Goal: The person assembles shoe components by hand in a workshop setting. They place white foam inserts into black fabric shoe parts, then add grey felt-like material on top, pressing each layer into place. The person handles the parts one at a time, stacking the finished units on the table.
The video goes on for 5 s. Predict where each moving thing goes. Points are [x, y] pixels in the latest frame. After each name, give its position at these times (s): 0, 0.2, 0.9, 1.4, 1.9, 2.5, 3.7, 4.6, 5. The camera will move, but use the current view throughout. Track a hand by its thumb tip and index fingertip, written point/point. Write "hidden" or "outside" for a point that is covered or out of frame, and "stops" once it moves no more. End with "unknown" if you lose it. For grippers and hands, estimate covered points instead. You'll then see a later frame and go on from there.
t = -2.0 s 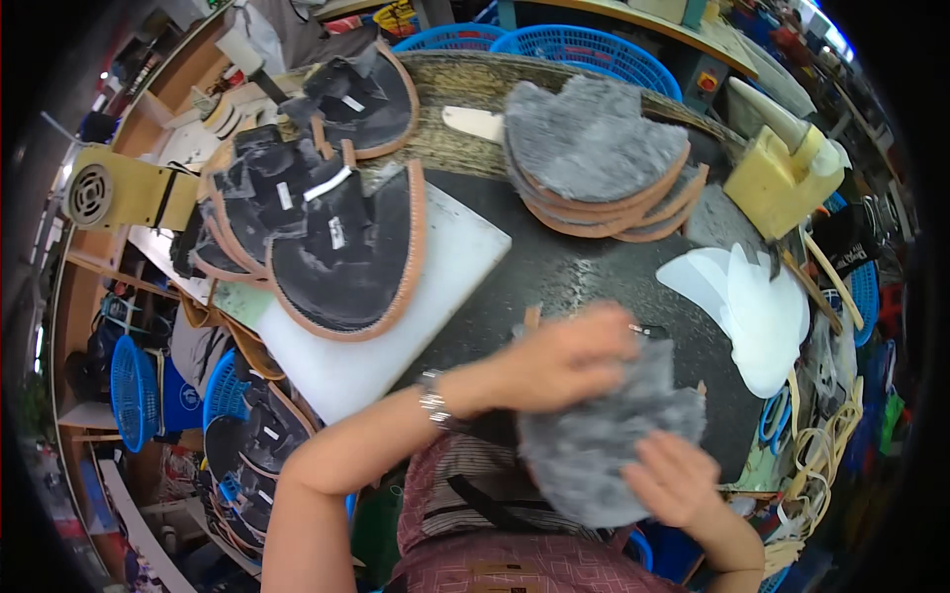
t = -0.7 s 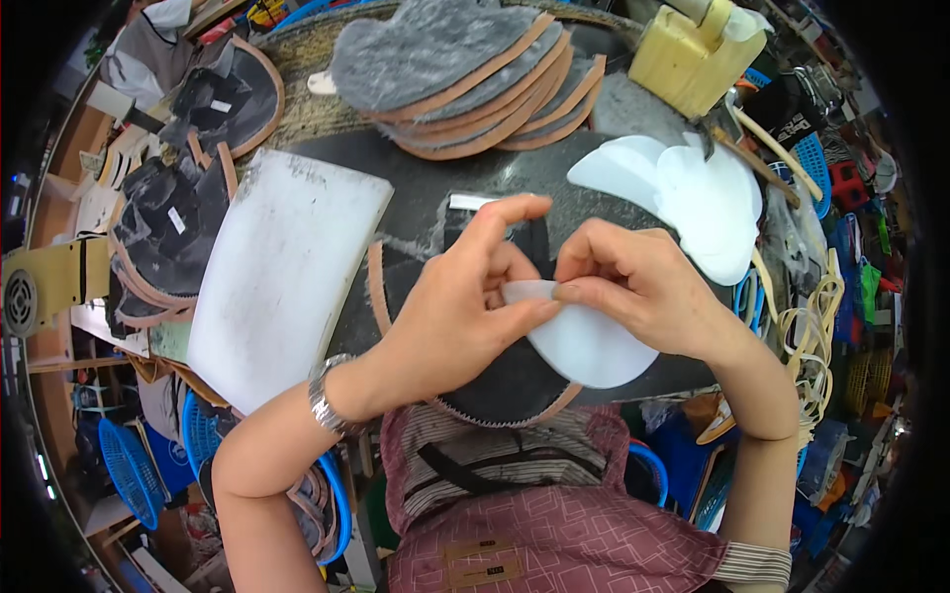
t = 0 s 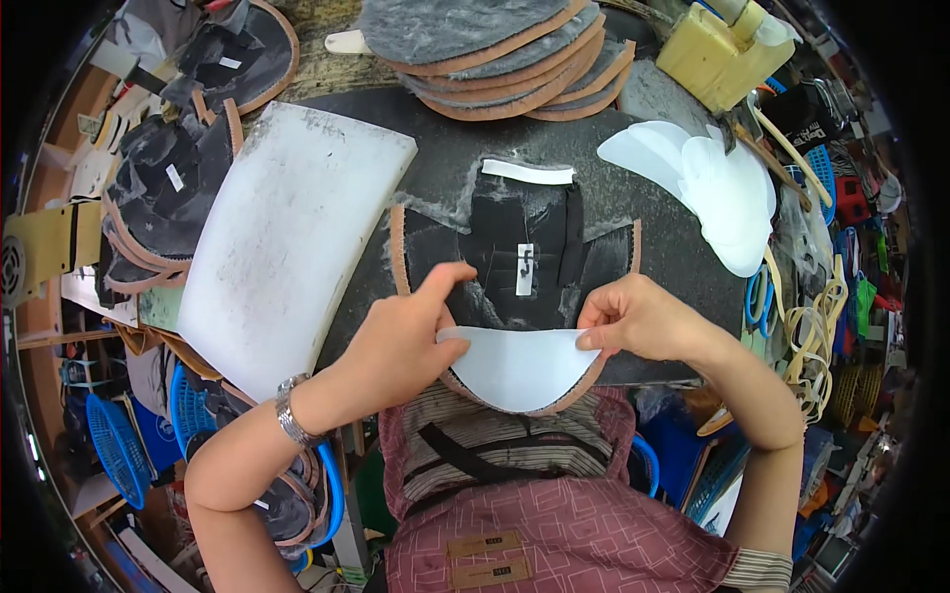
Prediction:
black shoe upper with grey fur lining: [517, 289] [515, 286] [529, 292] [557, 314] [546, 338] [541, 348] [550, 337] [535, 358] [536, 349]
white foam toe insert: [520, 366] [514, 364] [506, 383] [545, 401] [547, 420] hidden hidden hidden hidden
left hand: [456, 347]/[464, 272] [428, 316]/[435, 239] [507, 217]/[504, 162] [544, 327]/[571, 286] [504, 271]/[506, 237] [501, 280]/[520, 254] [568, 292]/[572, 226] [593, 306]/[592, 258] [580, 331]/[595, 259]
right hand: [580, 342]/[588, 337] [598, 320]/[621, 304] [601, 240]/[573, 212] [630, 280]/[611, 243] [589, 274]/[584, 237] [581, 296]/[574, 273] [620, 376]/[597, 351] [593, 395]/[576, 369] [620, 356]/[604, 332]

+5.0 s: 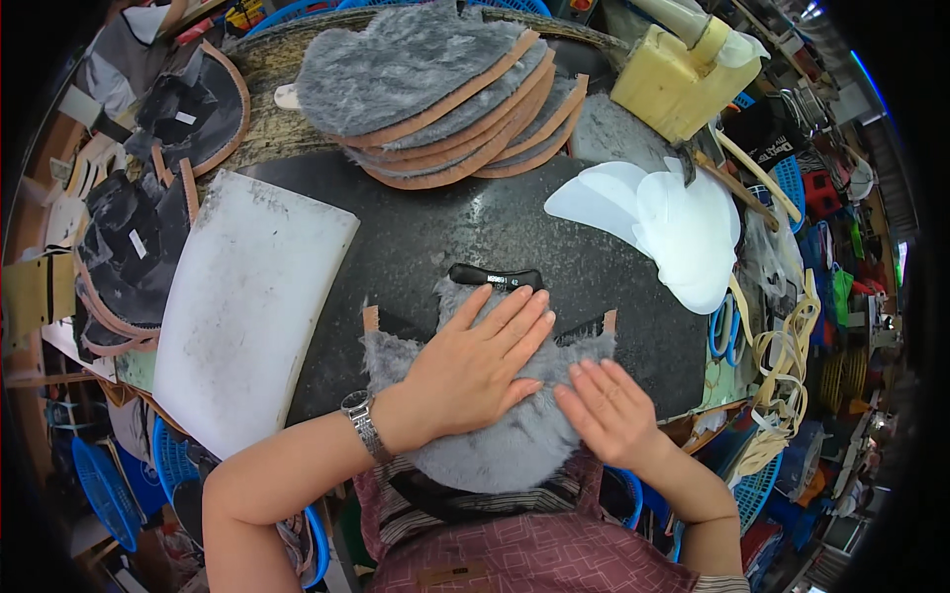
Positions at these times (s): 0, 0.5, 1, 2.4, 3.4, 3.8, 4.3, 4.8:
black shoe upper with grey fur lining: [493, 408] [492, 395] [491, 396] [504, 390] [499, 382] [418, 48] [407, 0] [394, 78]
stack of fur-lined shoe uppers: [453, 130] [453, 130] [453, 130] [453, 130] [453, 130] [453, 130] [453, 130] [443, 87]
left hand: [534, 390]/[546, 319] [531, 432]/[555, 360] [529, 428]/[553, 368] [502, 320]/[498, 315] [451, 361]/[473, 289] [341, 355]/[319, 273] [279, 74]/[266, 34] [363, 101]/[365, 85]
right hand: [578, 408]/[560, 386] [601, 415]/[575, 395] [594, 412]/[582, 401] [540, 308]/[533, 286] [531, 451]/[511, 433] [492, 93]/[451, 54] [429, 98]/[399, 62] [520, 107]/[504, 122]

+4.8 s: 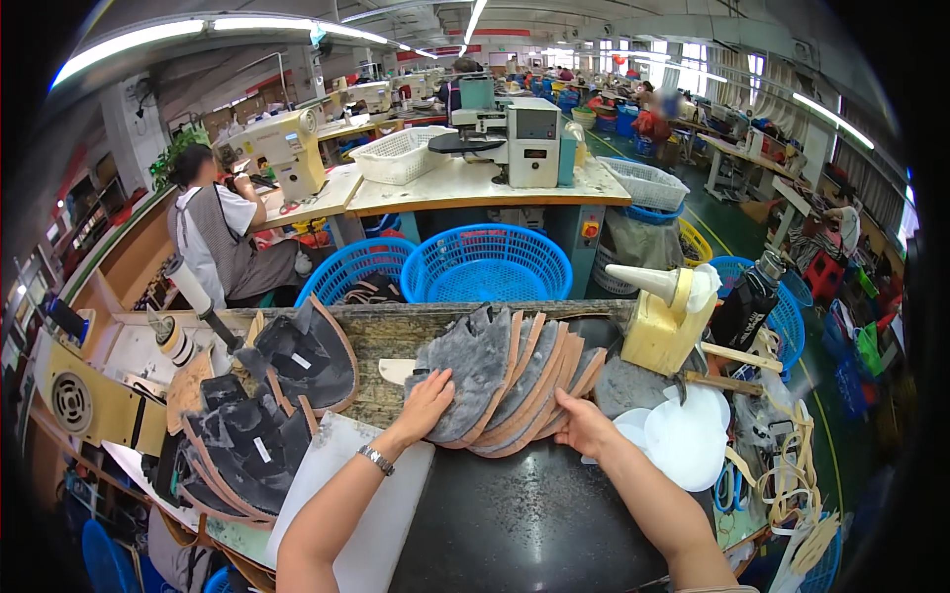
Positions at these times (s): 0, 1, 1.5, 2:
stack of fur-lined shoe uppers: [505, 385] [219, 365] [261, 408] [271, 393]
white plastic cutting board: [356, 504] [356, 504] [368, 519] [412, 498]
left hand: [449, 390]/[444, 369] [171, 399]/[187, 393] [334, 559]/[306, 537] [280, 458]/[286, 442]
right hand: [555, 389]/[544, 397] [271, 459]/[244, 433] [287, 479]/[289, 473] [482, 515]/[474, 500]

